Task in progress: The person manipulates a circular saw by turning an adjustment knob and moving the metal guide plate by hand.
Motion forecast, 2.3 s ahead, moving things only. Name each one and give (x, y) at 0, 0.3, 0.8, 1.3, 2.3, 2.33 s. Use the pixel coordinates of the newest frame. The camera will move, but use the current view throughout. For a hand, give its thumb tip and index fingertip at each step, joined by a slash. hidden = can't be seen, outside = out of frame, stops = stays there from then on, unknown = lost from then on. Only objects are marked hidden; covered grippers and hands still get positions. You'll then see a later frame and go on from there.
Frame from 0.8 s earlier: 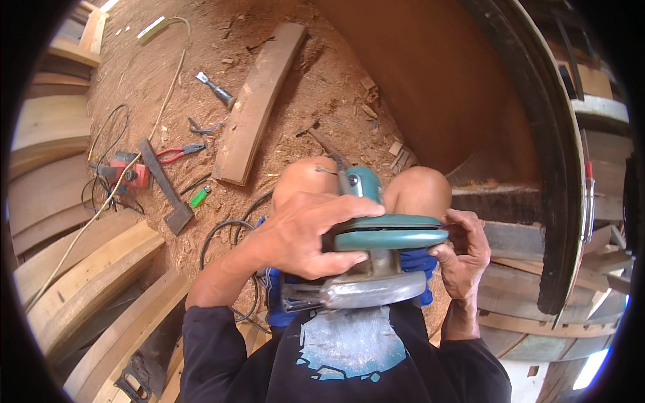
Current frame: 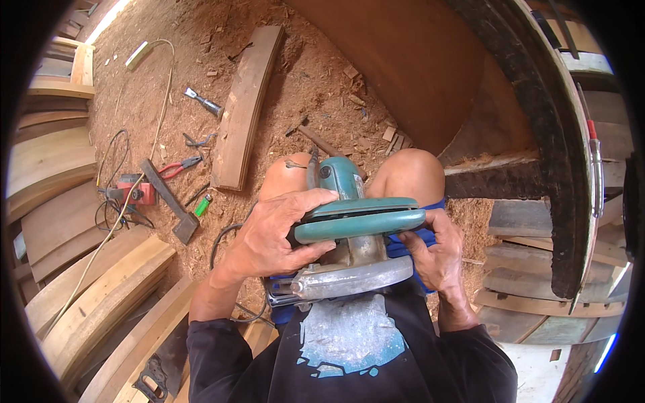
left hand: (328, 245)/(331, 196) (330, 249)/(336, 192) (333, 250)/(340, 186) (327, 241)/(339, 191) (320, 241)/(330, 190) (319, 242)/(330, 189)
right hand: (401, 234)/(412, 221) (394, 236)/(403, 222) (396, 233)/(399, 217) (397, 228)/(394, 213) (394, 235)/(400, 220) (394, 235)/(400, 220)

